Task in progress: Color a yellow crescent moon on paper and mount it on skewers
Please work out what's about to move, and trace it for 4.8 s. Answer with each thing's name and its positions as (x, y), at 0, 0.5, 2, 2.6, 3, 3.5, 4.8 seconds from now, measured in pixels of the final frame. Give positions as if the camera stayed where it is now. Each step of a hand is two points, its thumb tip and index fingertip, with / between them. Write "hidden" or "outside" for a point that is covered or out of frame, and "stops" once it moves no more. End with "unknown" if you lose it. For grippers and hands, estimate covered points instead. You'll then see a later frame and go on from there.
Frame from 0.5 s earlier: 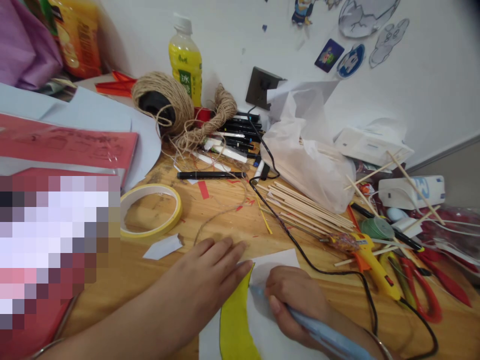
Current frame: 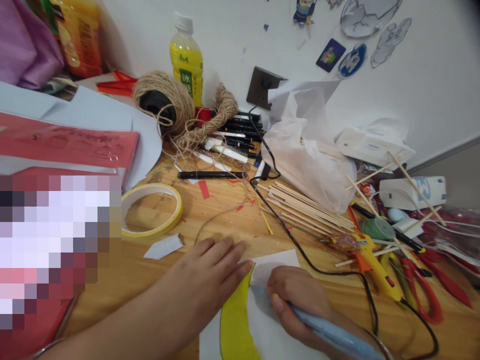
light blue pen-style tool: (315, 323) (309, 326) (304, 327) (304, 332) (304, 335) (303, 339) (308, 342)
right hand: (273, 292)/(271, 317) (269, 293)/(264, 318) (266, 297)/(260, 320) (267, 299)/(261, 323) (267, 305)/(261, 329) (266, 319)/(260, 340) (270, 326)/(270, 347)

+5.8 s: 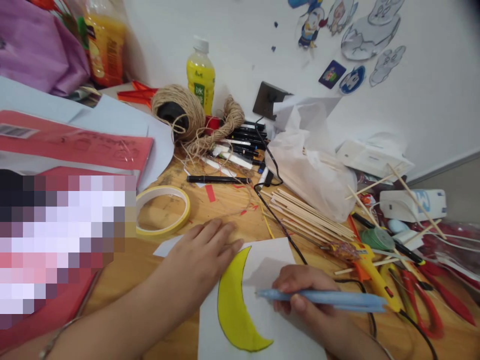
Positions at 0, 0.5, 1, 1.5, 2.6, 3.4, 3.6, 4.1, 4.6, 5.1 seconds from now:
white paper with yellow crescent moon: (255, 305) (255, 311) (255, 311) (255, 311) (255, 311) (255, 311) (255, 311) (255, 311) (255, 311) (263, 312)
light blue pen-style tool: (321, 298) (305, 313) (305, 317) (306, 316) (306, 314) (307, 313) (308, 313) (307, 313) (306, 314) (341, 255)
left hand: (227, 257)/(240, 243) (246, 302)/(243, 243) (242, 300)/(240, 242) (241, 302)/(241, 242) (242, 303)/(240, 243) (242, 303)/(239, 242) (241, 302)/(239, 242) (241, 302)/(240, 242) (240, 303)/(239, 243) (216, 256)/(217, 261)
right hand: (289, 299)/(279, 299) (265, 302)/(271, 328) (266, 304)/(268, 328) (265, 303)/(275, 332) (268, 306)/(282, 336) (273, 311)/(291, 334) (272, 314)/(293, 335) (273, 314)/(298, 333) (274, 315)/(296, 336) (324, 238)/(315, 250)

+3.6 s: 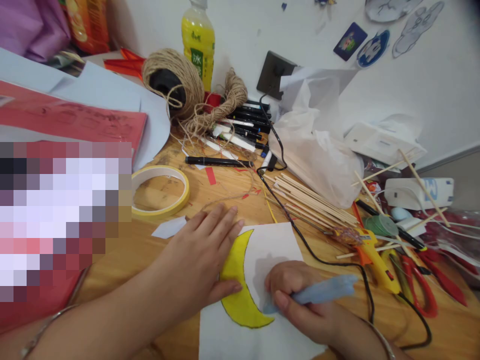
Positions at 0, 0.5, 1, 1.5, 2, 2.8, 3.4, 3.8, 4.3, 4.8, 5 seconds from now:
white paper with yellow crescent moon: (257, 291) (257, 291) (257, 291) (266, 293) (265, 254) (247, 239) (277, 291) (262, 275) (264, 274) stops
light blue pen-style tool: (311, 294) (310, 294) (309, 295) (346, 239) (338, 246) (320, 250) (386, 290) (305, 276) (301, 267) (304, 270) (306, 271)
left hand: (242, 283)/(240, 226) (242, 282)/(241, 226) (241, 284)/(240, 227) (216, 238)/(217, 244) (208, 194)/(215, 192) (197, 167)/(196, 164) (223, 243)/(242, 221) (225, 245)/(241, 227) (227, 265)/(233, 275) (229, 266)/(236, 280) (228, 265)/(237, 277)
right hand: (275, 294)/(295, 314) (275, 294)/(300, 312) (276, 296)/(298, 315) (330, 222)/(319, 234) (328, 220)/(311, 208) (299, 231)/(303, 223) (360, 243)/(335, 225) (272, 263)/(268, 256) (270, 251)/(281, 272) (271, 254)/(285, 276) (272, 254)/(287, 277)

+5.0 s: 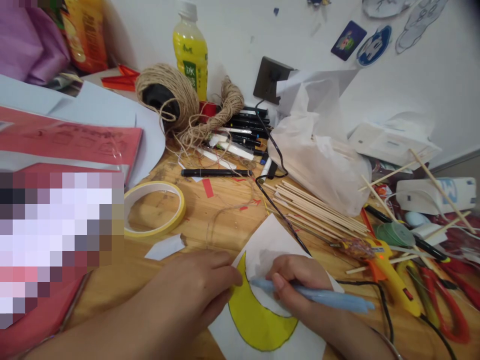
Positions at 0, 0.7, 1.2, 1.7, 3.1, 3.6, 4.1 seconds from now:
white paper with yellow crescent moon: (269, 296) (269, 296) (269, 296) (269, 296) (269, 296) (264, 281) (259, 273)
light blue pen-style tool: (312, 295) (313, 294) (314, 295) (315, 295) (320, 294) (342, 268) (351, 256)
left hand: (227, 286)/(236, 300) (225, 290)/(234, 302) (227, 287)/(234, 302) (226, 289)/(232, 301) (227, 289)/(232, 302) (225, 264)/(242, 248) (217, 247)/(240, 230)
right hand: (274, 274)/(290, 301) (274, 275)/(291, 302) (274, 273)/(294, 299) (273, 274)/(296, 303) (278, 285)/(303, 306) (327, 248)/(321, 269) (322, 240)/(312, 233)

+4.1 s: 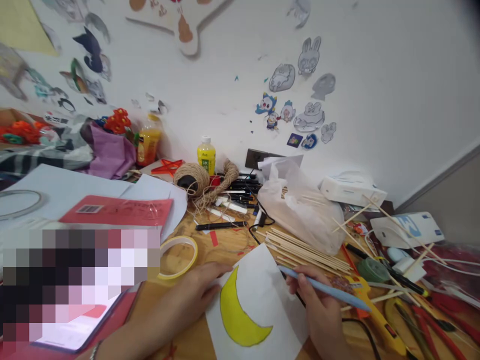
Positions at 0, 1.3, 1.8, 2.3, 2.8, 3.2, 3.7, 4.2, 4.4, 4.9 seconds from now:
white paper with yellow crescent moon: (255, 308) (244, 294) (251, 284) (242, 285) (245, 306) (245, 311) (251, 318) (246, 326) (248, 331) (250, 334)
light blue pen-style tool: (323, 287) (300, 293) (306, 288) (295, 295) (292, 300) (297, 298) (300, 296) (298, 297) (300, 299) (302, 299)
left hand: (223, 286)/(240, 271) (221, 257)/(224, 245) (216, 247)/(219, 246) (207, 239)/(208, 240) (218, 253)/(217, 246) (226, 269)/(229, 253) (230, 271)/(229, 264) (230, 274)/(231, 266) (229, 271)/(230, 262) (235, 291)/(237, 279)
right hand: (299, 274)/(295, 271) (282, 274)/(280, 260) (290, 269)/(289, 260) (281, 275)/(279, 267) (286, 280)/(278, 268) (286, 277)/(278, 268) (283, 276)/(275, 269) (281, 278)/(273, 272) (283, 278)/(273, 272) (282, 283)/(271, 277)

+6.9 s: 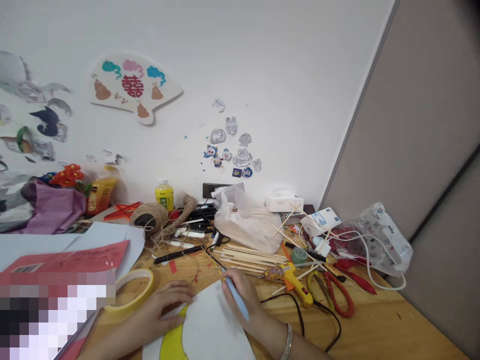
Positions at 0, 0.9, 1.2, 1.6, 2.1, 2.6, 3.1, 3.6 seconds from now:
white paper with yellow crescent moon: (198, 331) (197, 334) (196, 337) (195, 337) (194, 334) (186, 343) stops
light blue pen-style tool: (235, 296) (237, 295) (238, 297) (238, 298) (240, 297) (243, 287) (243, 287) (247, 283)
left hand: (188, 318)/(197, 303) (188, 319)/(195, 301) (186, 317)/(181, 311) (190, 314)/(184, 309) (180, 320)/(195, 305) (186, 311)/(187, 304) stops
right hand: (226, 284)/(221, 283) (225, 285)/(221, 283) (226, 284)/(220, 283) (226, 284)/(220, 283) (224, 283)/(220, 288) (226, 281)/(233, 292) (228, 280)/(233, 292) (232, 278)/(235, 289)

